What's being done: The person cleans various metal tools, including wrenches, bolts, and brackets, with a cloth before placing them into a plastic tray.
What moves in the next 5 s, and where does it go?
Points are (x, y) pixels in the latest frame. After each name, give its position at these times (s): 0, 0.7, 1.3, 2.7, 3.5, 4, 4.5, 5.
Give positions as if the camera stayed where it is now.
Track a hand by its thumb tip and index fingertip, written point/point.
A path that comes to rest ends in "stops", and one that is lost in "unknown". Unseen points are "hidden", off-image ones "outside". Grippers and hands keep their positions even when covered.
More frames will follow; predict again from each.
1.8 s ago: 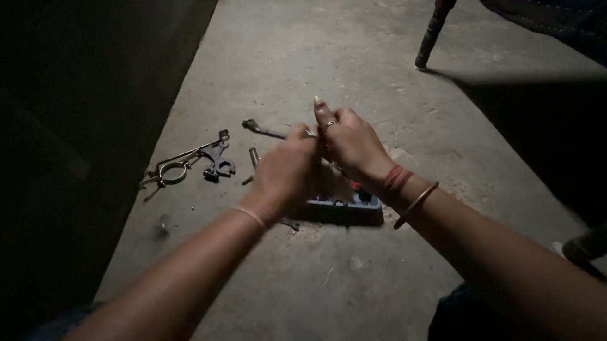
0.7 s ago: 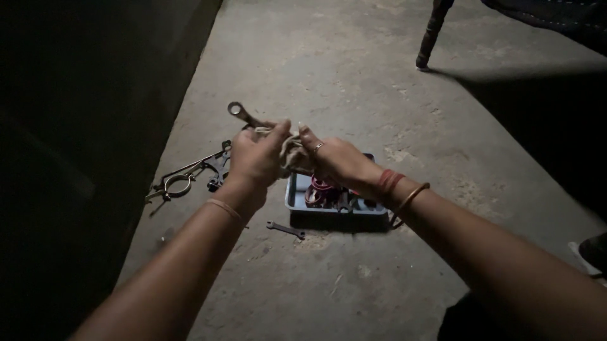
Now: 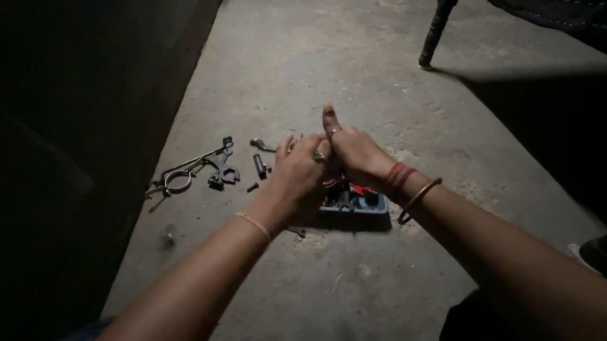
beige cleaning cloth: hidden hidden hidden (325, 147) (229, 174) (238, 174) (248, 174) (257, 174)
long ring spanner: (270, 148) (254, 161) (252, 162) (344, 158) (352, 159) stops
left hand: (331, 171)/(332, 144) (332, 166)/(327, 154) (330, 155)/(322, 152) (327, 156)/(320, 147) (228, 179)/(225, 165) (230, 188)/(226, 170) (232, 177)/(233, 172) (257, 178)/(255, 171)
right hand: (328, 109)/(332, 155) (315, 109)/(322, 153) (322, 106)/(328, 155) (354, 158)/(352, 154) (242, 164)/(238, 140) (256, 179)/(256, 152) (270, 177)/(276, 153) (269, 172)/(264, 155)

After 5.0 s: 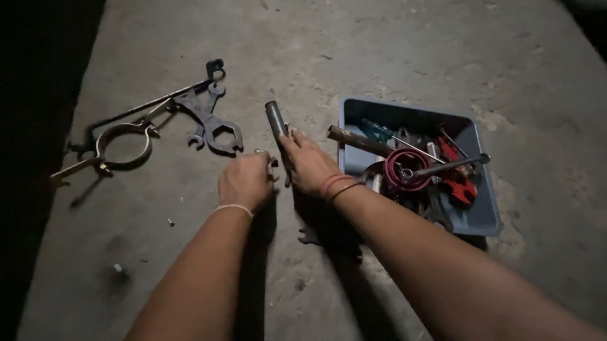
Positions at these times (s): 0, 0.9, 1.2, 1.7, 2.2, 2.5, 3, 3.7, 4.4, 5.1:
beige cleaning cloth: (272, 170) (334, 114) (419, 144) (432, 210) (464, 143) (458, 162) (433, 186) (404, 206) hidden hidden
small black metal fitting: hidden (326, 140) (348, 141) (386, 142) (428, 142) (422, 147) (430, 153) (455, 166) hidden hidden
left hand: (273, 178)/(269, 164) (338, 138)/(328, 95) (419, 171)/(423, 130) (431, 189)/(439, 190) (471, 172)/(469, 121) (450, 157)/(443, 145) (445, 161)/(442, 171) (407, 226)/(413, 169) (331, 256)/(333, 236) (329, 251)/(328, 244)
right hand: (291, 165)/(283, 135) (323, 127)/(330, 144) (402, 138)/(391, 152) (446, 180)/(451, 148) (455, 119)/(431, 139) (455, 127)/(448, 147) (467, 169)/(456, 154) (476, 178)/(478, 155) (367, 264)/(362, 240) (371, 269)/(358, 255)

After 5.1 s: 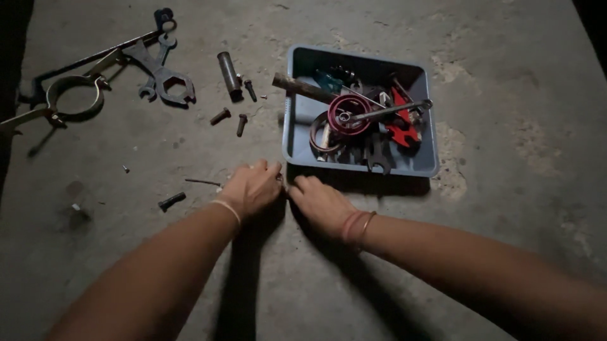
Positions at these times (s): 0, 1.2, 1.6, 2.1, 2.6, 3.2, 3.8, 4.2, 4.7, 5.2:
beige cleaning cloth: hidden (232, 187) (299, 44) outside (383, 47) outside (378, 40) (387, 68) (397, 100) (379, 139)
small open-ended wrench: hidden (377, 160) (391, 3) outside (456, 29) outside (440, 10) (491, 32) outside (431, 64)
left hand: (266, 189)/(268, 185) (301, 179)/(297, 176) outside outside (417, 1)/(395, 16) outside (402, 11)/outside (390, 43)/(380, 24) (429, 5)/(376, 55) (408, 99)/(374, 95)
right hand: (304, 204)/(294, 193) (357, 139)/(382, 170) (371, 29)/(335, 55) outside/(409, 46) (431, 38)/(403, 62) outside/(392, 38) (421, 18)/(409, 71) outside/(403, 30) (406, 47)/(374, 41) (412, 22)/(389, 38)

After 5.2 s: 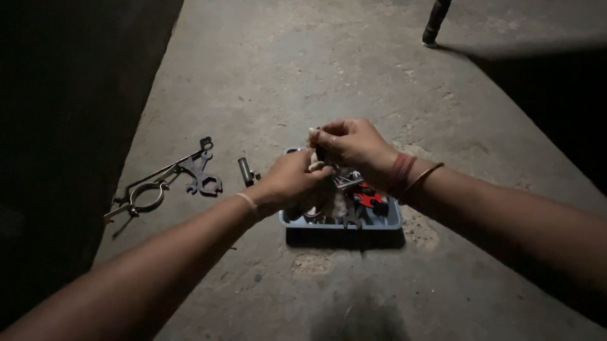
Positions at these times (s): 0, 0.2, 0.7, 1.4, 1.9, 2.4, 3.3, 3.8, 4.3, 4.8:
beige cleaning cloth: (322, 194) (312, 193) (323, 151) (290, 143) (285, 160) (274, 147) (304, 183) (283, 239) (261, 298) (281, 312)
small open-ended wrench: (320, 152) (328, 146) hidden hidden (303, 150) (302, 155) (310, 178) hidden hidden hidden
left hand: (331, 169)/(318, 169) (331, 171)/(312, 167) (331, 140)/(343, 140) (296, 134)/(299, 130) (284, 142)/(285, 148) (285, 141)/(279, 142) (296, 188)/(290, 187) (288, 203)/(296, 198) (269, 301)/(252, 286) (288, 316)/(269, 297)
right hand: (316, 132)/(311, 140) (336, 110)/(328, 121) (336, 95)/(311, 140) (310, 127)/(304, 143) (311, 154)/(319, 165) (310, 152)/(318, 172) (318, 183)/(327, 199) (324, 188)/(331, 176) (292, 289)/(291, 259) (292, 310)/(286, 278)

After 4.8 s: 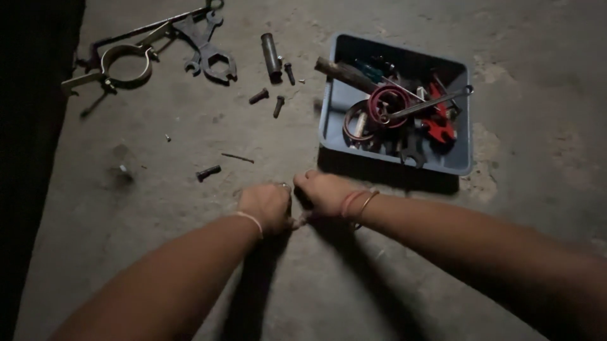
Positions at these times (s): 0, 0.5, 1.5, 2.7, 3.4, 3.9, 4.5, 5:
beige cleaning cloth: (292, 220) hidden hidden hidden hidden hidden (243, 77) (255, 91)
long black bolt: (208, 173) (208, 173) hidden hidden (289, 108) (296, 105) (313, 101) (313, 108)
rusty bolt: (259, 97) (259, 97) (259, 97) hidden hidden (296, 92) (307, 91) (306, 98)
rusty bolt: (279, 106) (279, 106) hidden (292, 99) (297, 100) (301, 100) (315, 99) (314, 104)
left hand: (299, 225)/(280, 203) (210, 159)/(203, 142) (230, 153)/(220, 148) (262, 103)/(258, 87) (284, 89)/(278, 85) (262, 80)/(266, 63) (286, 79)/(280, 80) (285, 85)/(285, 78)
right hand: (302, 219)/(301, 186) (286, 173)/(291, 152) (281, 118)/(274, 112) (292, 85)/(287, 98) (298, 82)/(285, 92) (308, 74)/(283, 88) (326, 70)/(294, 89) (319, 81)/(296, 96)

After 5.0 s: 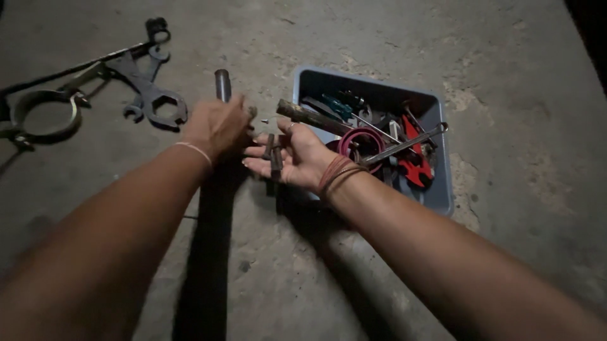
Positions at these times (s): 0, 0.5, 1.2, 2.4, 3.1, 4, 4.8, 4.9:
beige cleaning cloth: (208, 136) (224, 156) (214, 158) (202, 146) (268, 163) hidden hidden hidden
long black bolt: (276, 165) (281, 164) (293, 161) (292, 167) hidden (287, 168) (283, 173) (281, 173)
rusty bolt: (268, 147) (273, 147) hidden (283, 147) hidden (285, 149) (280, 153) (279, 154)
rusty bolt: (278, 154) hidden hidden (299, 151) hidden (303, 154) (298, 158) (298, 158)
dark tapered bolt: hidden (285, 151) (281, 144) (291, 154) hidden (295, 160) (290, 166) (290, 166)
left hand: (244, 127)/(243, 119) (254, 113)/(245, 111) (269, 145)/(273, 118) (250, 125)/(248, 126) (306, 129)/(311, 125) (251, 115)/(253, 92) (243, 114)/(241, 114) (246, 108)/(244, 100)
right hand: (283, 122)/(258, 139) (276, 126)/(262, 141) (282, 127)/(265, 142) (296, 119)/(268, 141) (295, 108)/(260, 125) (302, 129)/(273, 142) (302, 130)/(264, 143) (302, 130)/(265, 144)

